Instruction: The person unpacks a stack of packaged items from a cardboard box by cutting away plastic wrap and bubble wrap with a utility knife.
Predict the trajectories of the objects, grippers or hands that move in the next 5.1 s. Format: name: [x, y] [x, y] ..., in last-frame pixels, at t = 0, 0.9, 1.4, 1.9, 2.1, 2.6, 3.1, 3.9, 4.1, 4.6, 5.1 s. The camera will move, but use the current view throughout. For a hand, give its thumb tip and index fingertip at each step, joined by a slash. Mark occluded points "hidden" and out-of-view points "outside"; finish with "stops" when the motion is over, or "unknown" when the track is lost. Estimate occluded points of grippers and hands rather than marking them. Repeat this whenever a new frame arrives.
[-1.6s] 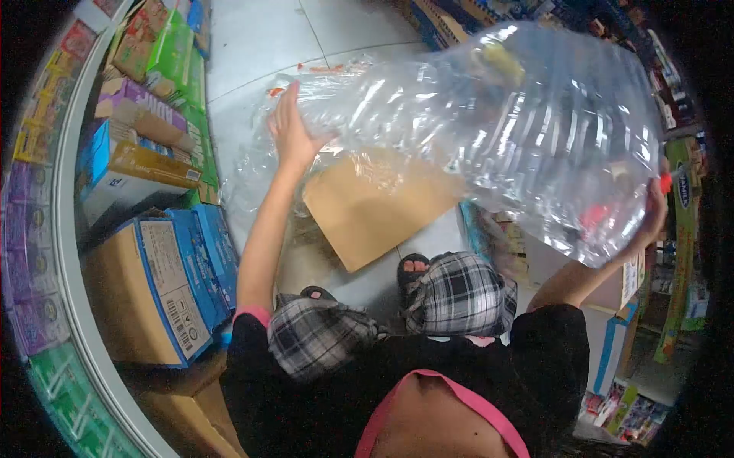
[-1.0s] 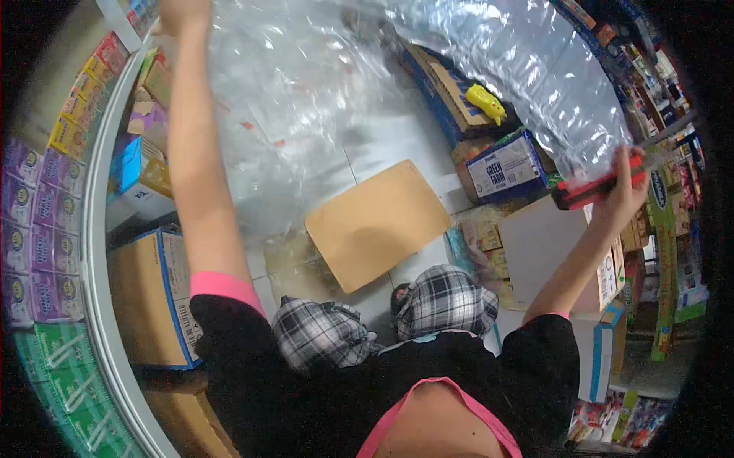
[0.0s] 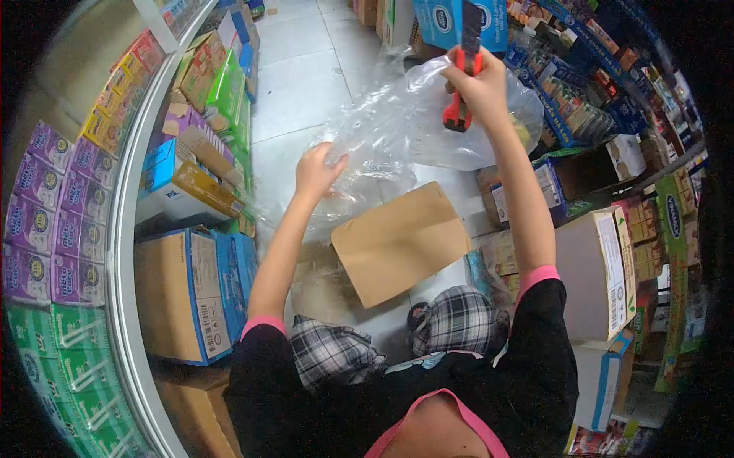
clear air-column bubble wrap: [442, 114] [434, 112] [439, 88] [464, 79] [465, 110] [473, 127] [475, 135] [472, 132] [437, 131] [415, 135] [398, 219]
red and black utility knife: [463, 74] [514, 90] [568, 92] [566, 108] [568, 113] [566, 124] [554, 132] [548, 120] [520, 112] [490, 166] [467, 202]
crumpled clear plastic wrap: [333, 177] [333, 175] [321, 185] [309, 188] [286, 188] [309, 205] [307, 220] [283, 212] [297, 213] stops
left hand: [347, 159]/[335, 146] [330, 176]/[311, 161] [297, 199]/[280, 182] [285, 157]/[276, 137] [250, 155]/[252, 145] [310, 250]/[304, 225] [305, 261]/[297, 249] [309, 284]/[305, 279] [311, 204]/[280, 180] [315, 129]/[317, 139] [333, 236]/[340, 241]
right hand: [439, 68]/[447, 62] [510, 55]/[515, 53] [582, 66]/[585, 69] [581, 77]/[579, 79] [582, 84]/[584, 85] [584, 97]/[582, 98] [571, 102]/[571, 103] [563, 80]/[563, 82] [516, 58]/[522, 61] [496, 7]/[502, 2] [444, 196]/[449, 177]

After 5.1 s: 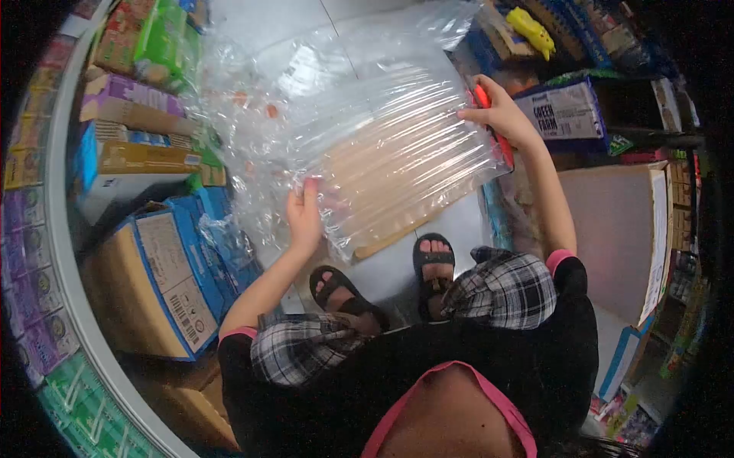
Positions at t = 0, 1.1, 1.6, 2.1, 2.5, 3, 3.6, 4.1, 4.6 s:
clear air-column bubble wrap: [396, 143] [394, 141] [392, 143] [397, 147] [398, 149] [403, 150] [405, 166] [407, 158] [404, 154]
red and black utility knife: [491, 120] [434, 151] [430, 147] [459, 172] [481, 203] [507, 193] [455, 181] [445, 169] [453, 177]
left hand: [309, 177]/[320, 180] [390, 195]/[373, 122] [397, 193]/[371, 121] [398, 196]/[371, 122] [399, 199]/[372, 122] [403, 200]/[376, 126] [396, 197]/[402, 163] [407, 196]/[405, 145] [409, 198]/[403, 147]
right hand: [459, 110]/[464, 83] [430, 157]/[433, 145] [433, 156]/[430, 143] [461, 181]/[457, 168] [482, 210]/[480, 199] [501, 184]/[505, 181] [449, 182]/[454, 176] [447, 179]/[450, 170] [449, 181]/[455, 176]

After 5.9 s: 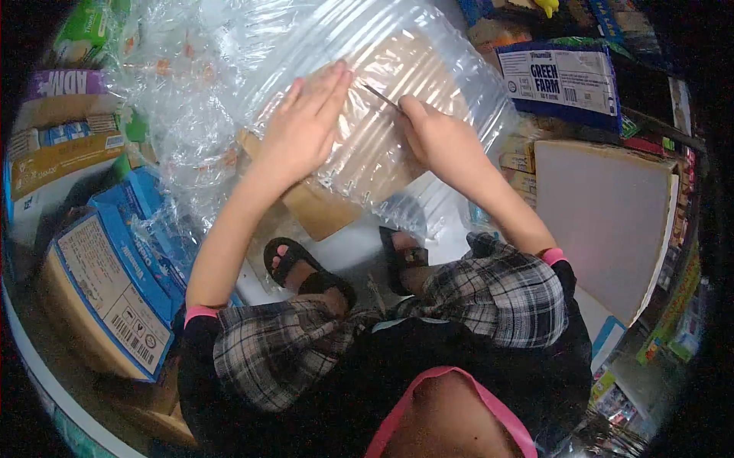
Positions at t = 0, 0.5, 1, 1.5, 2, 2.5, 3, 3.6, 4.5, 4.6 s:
clear air-column bubble wrap: [367, 97] [380, 102] [378, 96] [376, 89] [374, 105] [368, 98] [370, 102] [373, 108] [362, 113] [367, 113]
red and black utility knife: [407, 114] [419, 125] [448, 151] [492, 136] [463, 136] [428, 114] [429, 121] [464, 170] [450, 138] [451, 130]
right hand: [412, 128]/[414, 114] [418, 136]/[422, 126] [450, 158]/[449, 147] [484, 134]/[491, 132] [436, 140]/[450, 106] [426, 122]/[429, 109] [433, 134]/[428, 114] [471, 180]/[464, 161] [442, 131]/[448, 117] [445, 126]/[449, 114]

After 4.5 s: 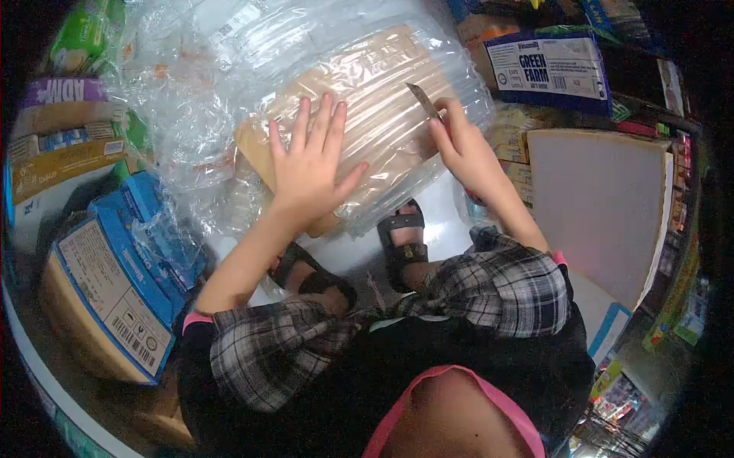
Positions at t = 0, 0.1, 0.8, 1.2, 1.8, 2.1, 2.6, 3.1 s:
clear air-column bubble wrap: [356, 109] [360, 109] [360, 114] [361, 112] [347, 99] [351, 84] [151, 26] [205, 71]
red and black utility knife: [443, 128] [443, 120] [424, 121] [452, 156] [503, 176] [544, 185] [519, 145] [463, 112]
left hand: [360, 163]/[343, 107] [366, 163]/[344, 107] [372, 158]/[342, 103] [373, 163]/[338, 105] [365, 185]/[357, 140] [269, 88]/[284, 55] unknown
right hand: [434, 122]/[440, 108] [436, 117]/[441, 105] [429, 133]/[419, 107] [459, 166]/[446, 144] [500, 176]/[504, 157] [569, 153]/[575, 133] [530, 122]/[538, 94] [445, 106]/[457, 94]

